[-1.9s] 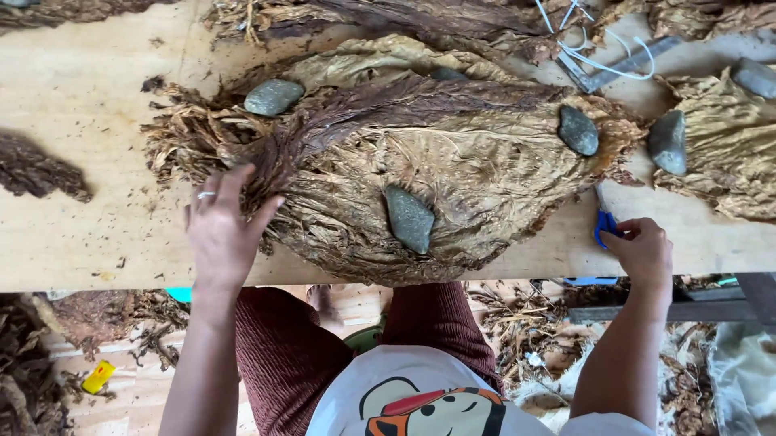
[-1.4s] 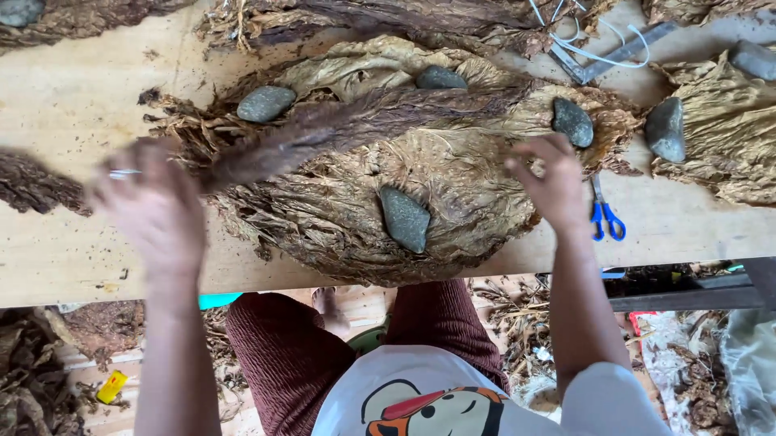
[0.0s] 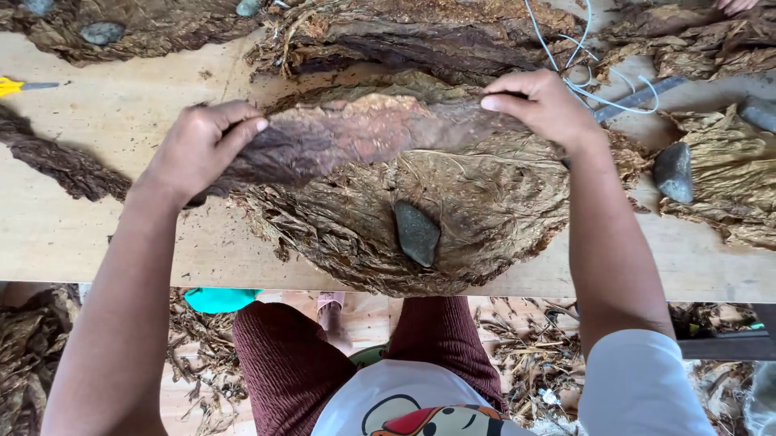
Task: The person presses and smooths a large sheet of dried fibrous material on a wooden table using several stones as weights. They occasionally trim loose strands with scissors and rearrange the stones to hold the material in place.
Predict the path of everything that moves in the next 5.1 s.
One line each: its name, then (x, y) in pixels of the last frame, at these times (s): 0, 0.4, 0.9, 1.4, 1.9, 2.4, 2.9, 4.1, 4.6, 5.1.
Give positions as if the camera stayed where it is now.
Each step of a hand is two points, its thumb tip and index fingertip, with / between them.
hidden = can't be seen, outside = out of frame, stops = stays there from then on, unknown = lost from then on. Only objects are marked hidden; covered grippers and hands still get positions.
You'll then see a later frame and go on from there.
large dried tobacco leaf: (352, 131) (375, 168) (370, 182) (369, 199) (373, 195) (392, 197) (392, 203) (395, 210) (399, 213) (417, 210)
left hand: (255, 131)/(263, 141) (339, 149)/(346, 129) (457, 134)/(459, 135) (459, 162)/(459, 172) (457, 121)/(455, 131) (481, 136)/(481, 134) (543, 190)/(554, 158) (503, 136)/(504, 151) (526, 164)/(530, 167) (526, 119)/(521, 91)
right hand: (485, 105)/(478, 97) (500, 128)/(497, 115) (477, 183)/(483, 163) (481, 171)/(481, 168) (490, 191)/(497, 192) (529, 184)/(516, 180) (526, 167)/(533, 182) (566, 190)/(561, 192) (571, 167)/(562, 170) (629, 151)/(619, 153)

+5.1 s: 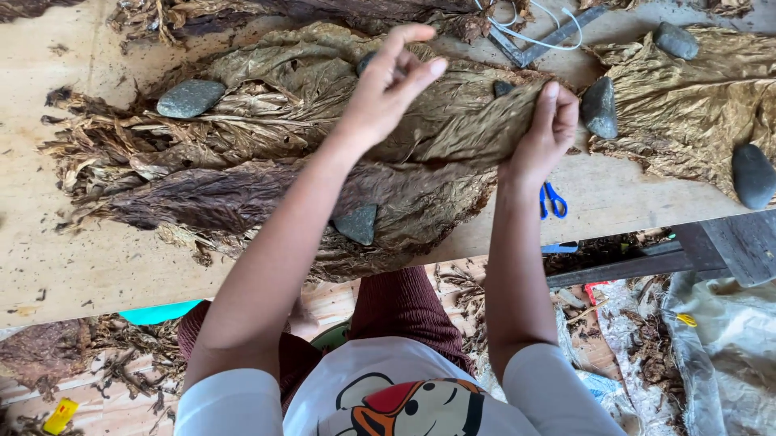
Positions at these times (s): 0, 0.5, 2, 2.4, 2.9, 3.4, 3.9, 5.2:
large dried tobacco leaf: (346, 184) (304, 185) (401, 138) (371, 144) (378, 128) (384, 124) (341, 130) (319, 144)
left hand: (444, 68)/(436, 35) (430, 148)/(412, 149) (467, 41)/(460, 37) (395, 108)/(388, 99) (401, 56)/(397, 62) outside (363, 29)/(353, 28) (230, 37)/(232, 32)
right hand: (554, 93)/(544, 96) (453, 139)/(464, 116) (504, 194)/(532, 147) (420, 179)/(432, 146) (443, 146)/(441, 145) (465, 219)/(458, 215) (432, 221)/(442, 181) (342, 248)/(338, 243)

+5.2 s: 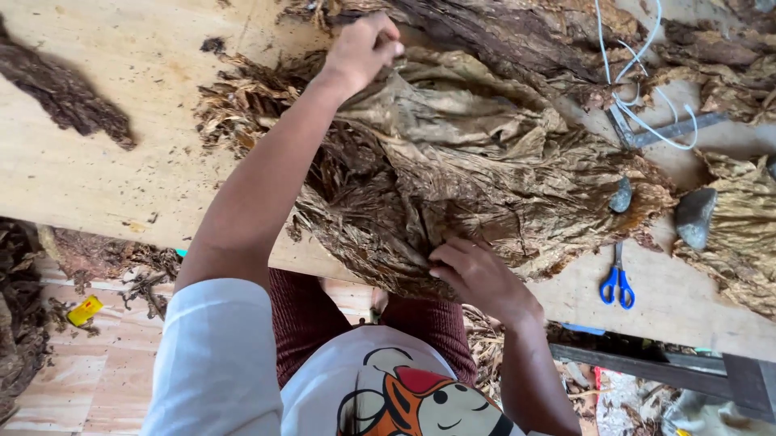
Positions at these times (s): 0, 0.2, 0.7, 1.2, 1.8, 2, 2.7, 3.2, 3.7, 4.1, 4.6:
large dried tobacco leaf: (443, 170) (430, 174) (421, 190) (416, 177) (404, 177) (408, 169) (407, 173) (398, 168) (418, 156) (395, 167) (422, 161)
light speckled oval stone: (336, 89) (336, 89) (336, 89) (336, 89) (332, 87) (327, 85) (301, 87) (305, 80) (305, 118) (313, 106) (305, 113)
left hand: (395, 47)/(397, 42) (360, 51)/(362, 42) (288, 130)/(292, 123) (285, 128)/(278, 120) (327, 124)/(325, 112) (299, 104)/(295, 100) (285, 68)/(265, 64) (263, 88)/(211, 54) (253, 93)/(215, 63) (269, 142)/(284, 120) (325, 176)/(329, 164)
right hand: (433, 272)/(429, 265) (437, 246)/(434, 235) (366, 119)/(373, 115) (350, 105)/(355, 107) (315, 108)/(306, 82) (313, 105)/(309, 79) (304, 116)/(289, 69) (304, 107)/(293, 63) (306, 153)/(280, 110) (304, 126)/(286, 96) (383, 176)/(375, 142)

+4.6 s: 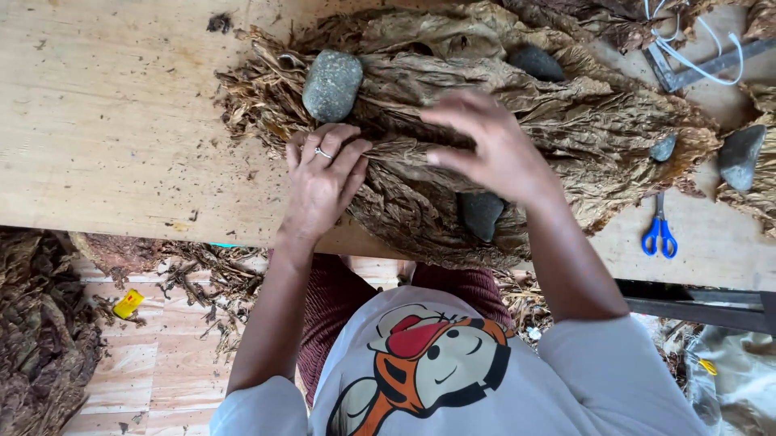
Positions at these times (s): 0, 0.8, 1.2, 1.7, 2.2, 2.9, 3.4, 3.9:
large dried tobacco leaf: (467, 133) (471, 141) (466, 159) (482, 161) (491, 169) (498, 161) (527, 155) (493, 142)
left hand: (366, 159)/(370, 146) (378, 173)/(381, 169) (356, 223)/(369, 215) (480, 206)/(479, 204) (480, 209)/(487, 203) (466, 260)/(478, 255) (515, 263)/(514, 248) (602, 241)/(620, 193)
right hand: (429, 154)/(420, 118) (496, 197)/(491, 194) (486, 244)/(483, 241) (529, 240)/(525, 233) (461, 235)/(480, 199) (465, 236)/(493, 195) (645, 176)/(672, 166) (694, 145)/(697, 151)

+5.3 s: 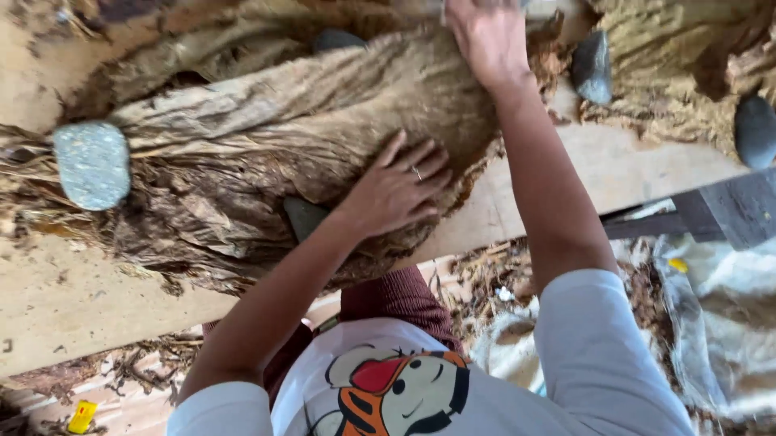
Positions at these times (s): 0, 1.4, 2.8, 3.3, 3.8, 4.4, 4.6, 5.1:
large dried tobacco leaf: (297, 151) (305, 145) (315, 137) stops
dark oval stone: (338, 41) (287, 67) (389, 69) (382, 75) (381, 76) (379, 76) (380, 70) (310, 32)
left hand: (439, 210)/(453, 175) (256, 11)/(263, 14) (350, 11)/(345, 19) outside outside/(345, 5) outside/(341, 4) (306, 13)/(283, 32) outside

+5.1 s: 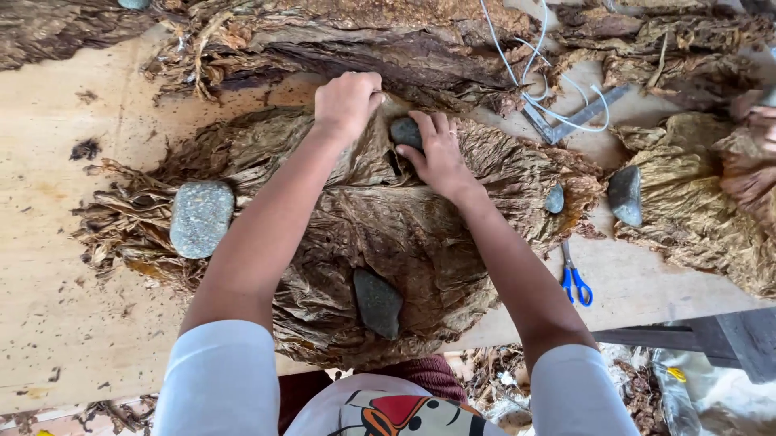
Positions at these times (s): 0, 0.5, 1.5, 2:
large dried tobacco leaf: (376, 212) (359, 210) (376, 212) (381, 215)
dark oval stone: (406, 132) (399, 126) (423, 143) (423, 143)
left hand: (380, 97)/(375, 100) (310, 125)/(292, 135) (485, 218)/(492, 180) (503, 258)/(509, 211)
right hand: (401, 149)/(411, 116) (389, 138)/(404, 110) (592, 165)/(582, 154) (535, 203)/(555, 173)

